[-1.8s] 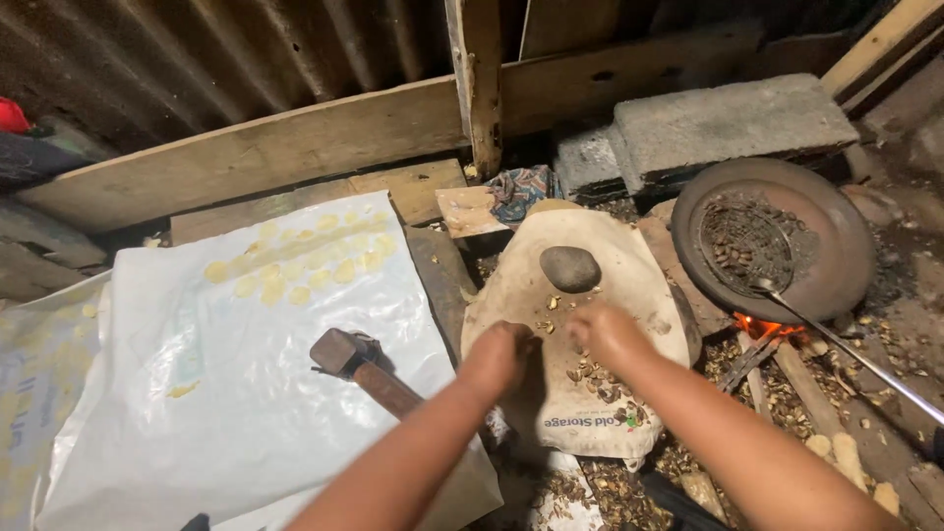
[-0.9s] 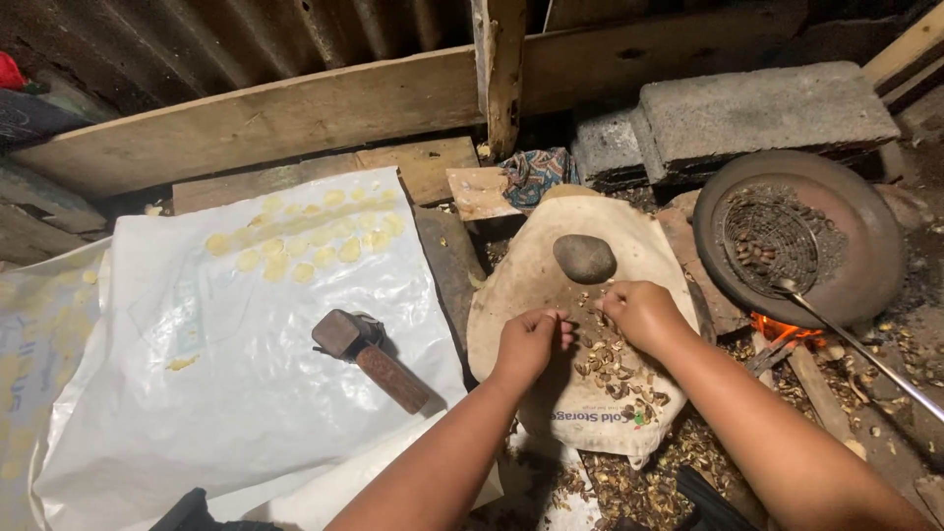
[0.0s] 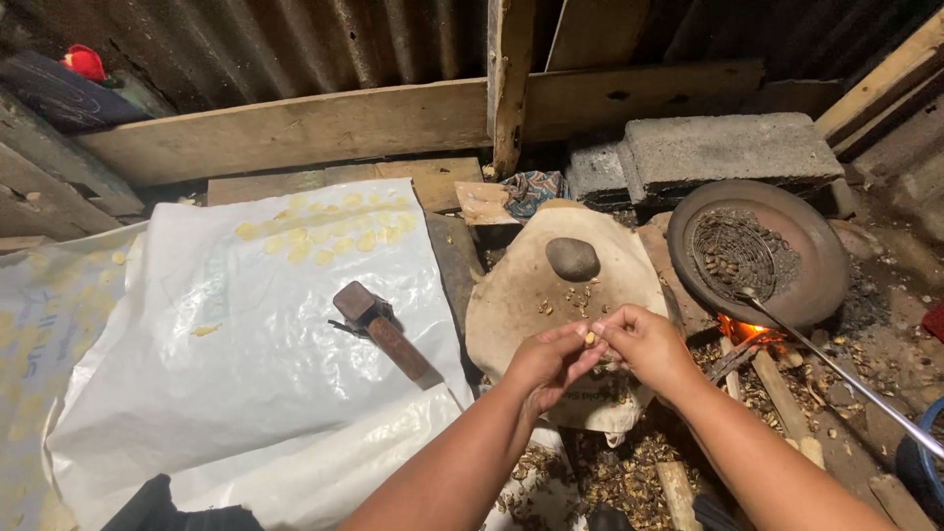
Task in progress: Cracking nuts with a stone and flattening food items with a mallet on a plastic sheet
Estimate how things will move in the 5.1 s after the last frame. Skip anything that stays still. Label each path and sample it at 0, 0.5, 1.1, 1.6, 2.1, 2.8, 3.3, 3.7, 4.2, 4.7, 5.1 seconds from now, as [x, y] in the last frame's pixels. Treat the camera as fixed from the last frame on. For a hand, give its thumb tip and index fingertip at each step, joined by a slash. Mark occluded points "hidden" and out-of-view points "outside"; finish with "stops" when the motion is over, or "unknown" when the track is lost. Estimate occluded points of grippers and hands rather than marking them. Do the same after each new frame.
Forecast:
square-headed mallet with wooden handle: [381, 330] [381, 330] [381, 330] [358, 320] [430, 273] [395, 201] [398, 224] [389, 259] [405, 243] stops
wire skimmer with long metal handle: [777, 322] [777, 322] [777, 322] [777, 322] [777, 322] [777, 322] [777, 322] [777, 322] [777, 322] [739, 340] [735, 329]
single pale shelled nut kernel: [590, 338] [585, 349] hidden hidden [349, 227] [333, 230] hidden hidden hidden hidden hidden
left hand: [578, 332]/[584, 327] [582, 341]/[573, 330] [554, 282]/[560, 273] [267, 224]/[267, 233] [362, 254]/[362, 233] [321, 303]/[319, 278] [325, 305]/[324, 279] [372, 242]/[368, 201] [403, 226]/[400, 201] [501, 303]/[531, 266] [564, 324]/[564, 297]
right hand: [606, 333]/[604, 335] [603, 329]/[595, 321] [608, 285]/[603, 274] [330, 333]/[345, 313] [401, 275]/[417, 286] [369, 214]/[391, 219] [380, 235]/[401, 230] [396, 250]/[413, 260] [669, 368]/[687, 376] [756, 401]/[763, 376] [760, 384]/[763, 359]

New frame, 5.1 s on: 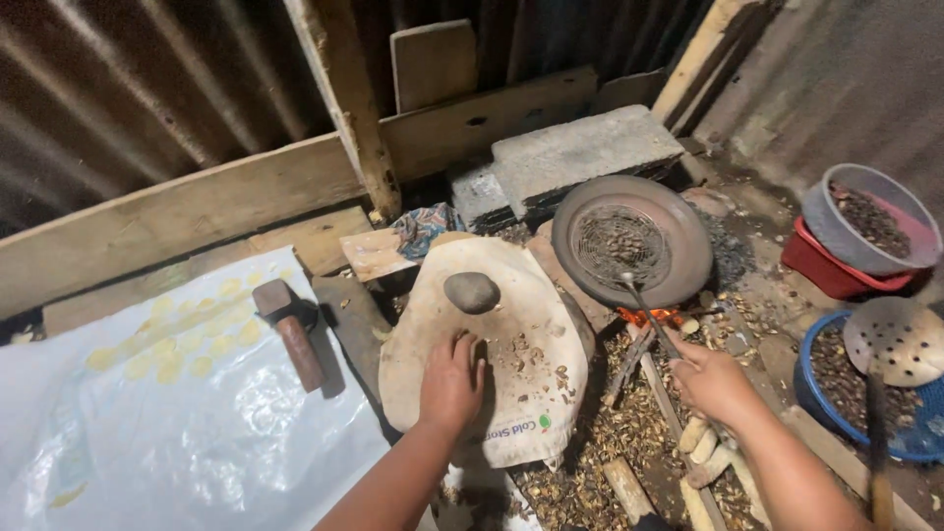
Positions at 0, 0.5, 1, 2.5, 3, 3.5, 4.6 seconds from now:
wire skimmer with long metal handle: [646, 310] [627, 336] [681, 375] [740, 416] stops
perforated metal ladle: [878, 389] [878, 389] [878, 389] [678, 242] [633, 285] [703, 253] [750, 287]
left hand: [484, 364]/[476, 336] [504, 373]/[447, 321] [487, 365]/[484, 353] [475, 365]/[468, 341] stops
right hand: [678, 365]/[674, 338] [692, 439]/[676, 392] [701, 493]/[708, 455] [732, 342]/[720, 297] [706, 329]/[693, 318] [738, 345]/[744, 323] [742, 391]/[759, 360]

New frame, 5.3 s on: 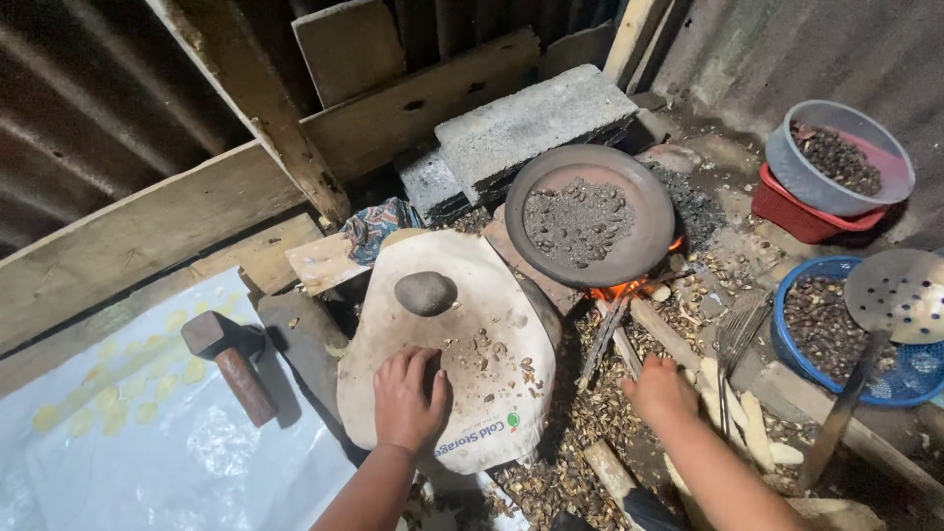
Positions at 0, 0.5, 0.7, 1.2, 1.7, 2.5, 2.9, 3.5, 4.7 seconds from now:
round grey stone: [425, 292] [425, 292] [425, 292] [425, 292] [425, 292] [425, 292] [425, 292] [419, 296] [447, 347]
thick split piece of firewood: [668, 339] [657, 327] [654, 324] [652, 336] stops
thin crooked dark stick: [606, 335] [606, 335] [606, 335] [604, 327] [691, 315] [646, 357] [666, 336] hidden [588, 350]
left hand: [441, 376]/[433, 352] [444, 375]/[437, 349] [444, 375]/[436, 349] [443, 375]/[435, 350] [444, 374]/[437, 350] [445, 374]/[435, 351] [445, 377]/[437, 351] [431, 377]/[427, 357] [418, 377]/[410, 376]
right hand: [623, 382]/[651, 366] [645, 348]/[665, 336] [676, 345]/[676, 340] [579, 345]/[590, 367] [651, 383]/[641, 384] [634, 426]/[624, 410] [649, 396]/[634, 384] [424, 325]/[401, 284] [430, 381]/[434, 347]

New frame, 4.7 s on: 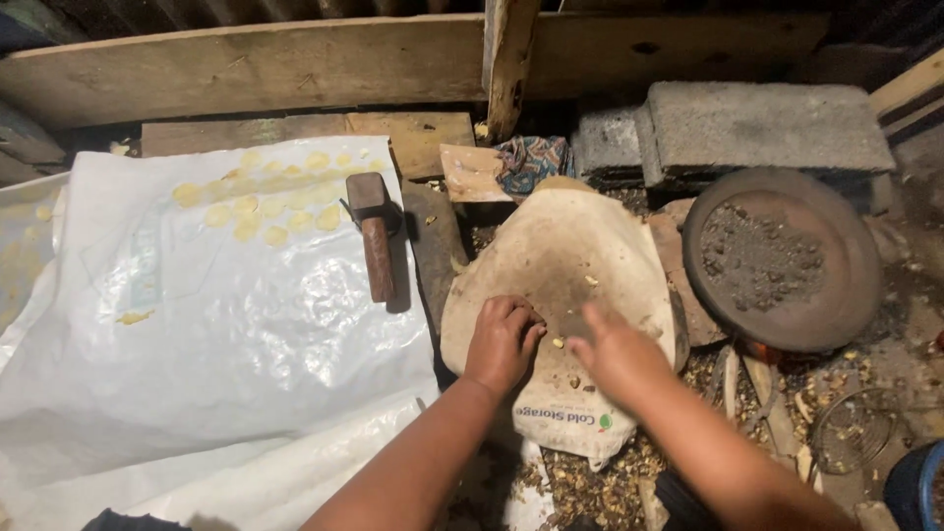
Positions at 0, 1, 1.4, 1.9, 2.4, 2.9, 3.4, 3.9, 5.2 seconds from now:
round grey stone: [590, 319] [581, 330] [575, 317] [570, 329] [565, 310] [567, 326] [559, 309] [571, 325] [548, 312]
left hand: [541, 330]/[534, 325] [546, 337]/[534, 328] [533, 333]/[530, 322] [536, 334]/[531, 328] [528, 333]/[528, 312] [537, 330]/[528, 325] [523, 328]/[525, 307] [535, 325]/[526, 319] [512, 333]/[513, 316]
right hand: [566, 344]/[579, 312] [566, 345]/[579, 311] [560, 329]/[575, 301] [561, 348]/[571, 323] [558, 336]/[562, 297] [562, 341]/[565, 315] [549, 334]/[557, 297] [558, 344]/[577, 314] [542, 334]/[547, 300]

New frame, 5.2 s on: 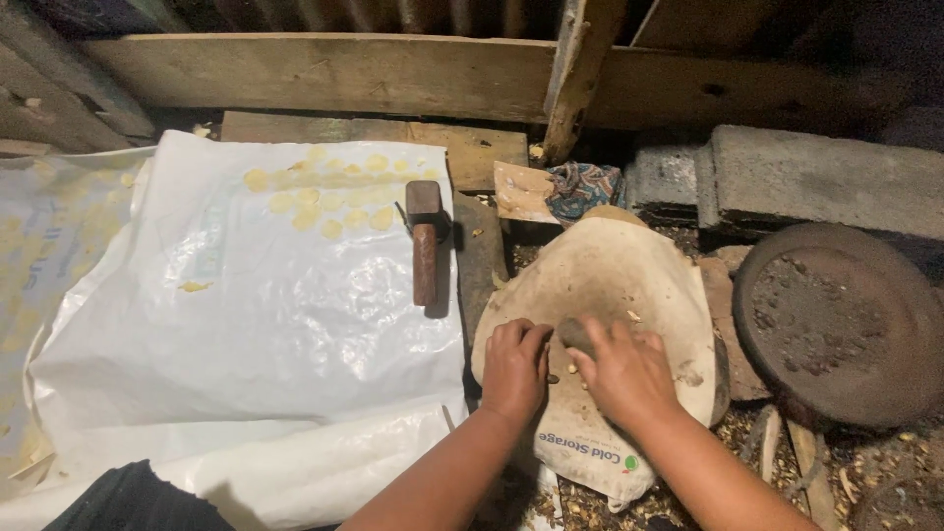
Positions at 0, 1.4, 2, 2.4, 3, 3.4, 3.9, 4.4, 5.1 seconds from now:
round grey stone: [587, 333] [590, 325] [591, 325] [630, 309] [641, 314] stops
handful of pale shelled nut kernels: [591, 375] [591, 375] [591, 375] [591, 375] [585, 363] [592, 364] [592, 364] [590, 363] [578, 356]
left hand: [547, 349]/[551, 331] [557, 345]/[552, 298] [557, 346]/[550, 332] [548, 350]/[552, 330] [496, 488]/[495, 486] [523, 471]/[528, 464] [535, 510]/[532, 494] [562, 498]/[564, 501] [569, 359]/[580, 341]
right hand: [578, 354]/[588, 322] [585, 345]/[600, 310] [580, 334]/[600, 313] [620, 332]/[621, 296] [592, 332]/[601, 326] [657, 376]/[656, 368] [608, 394]/[615, 397] [605, 386]/[605, 389] [615, 413]/[617, 404]

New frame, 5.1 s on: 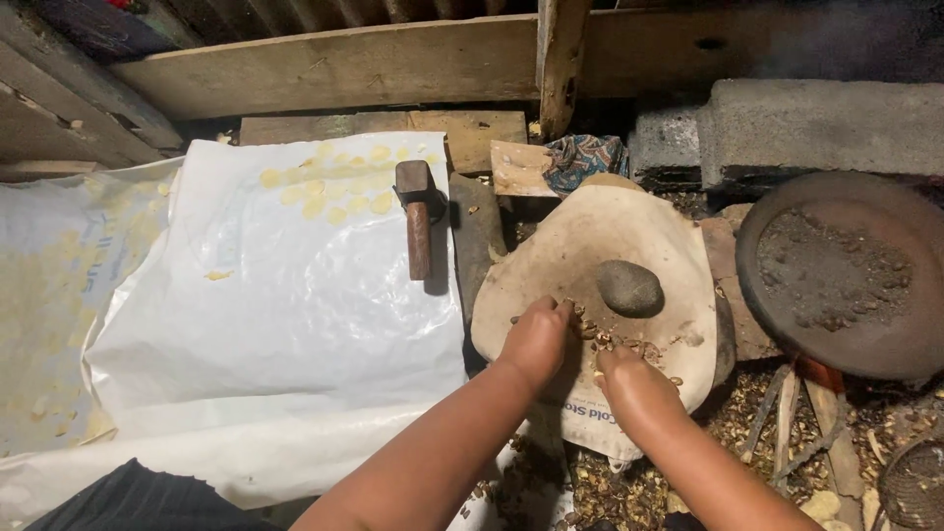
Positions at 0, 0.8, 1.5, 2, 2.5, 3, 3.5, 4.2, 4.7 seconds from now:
square-headed mallet with wooden handle: [417, 217] [417, 217] [417, 217] [417, 217] [417, 217] [400, 192] [393, 157] [363, 216] [350, 230]
handful of pale shelled nut kernels: [559, 323] [545, 317] [578, 337] [521, 330] [269, 177] [313, 262] [345, 213] [310, 228] hidden
left hand: [556, 330]/[567, 312] [533, 306]/[549, 309] [576, 341]/[580, 334] [524, 295]/[536, 309] [259, 163]/[282, 159] [322, 250]/[326, 246] [352, 215]/[347, 216] [316, 235]/[316, 231] [311, 233]/[308, 231]
right hand: [603, 379]/[606, 371] [574, 331]/[583, 326] [585, 350]/[581, 333] [712, 528]/[652, 506] [560, 388]/[570, 381] [378, 202]/[409, 215] [379, 170]/[400, 179] [354, 226]/[377, 213] [349, 230]/[368, 221]

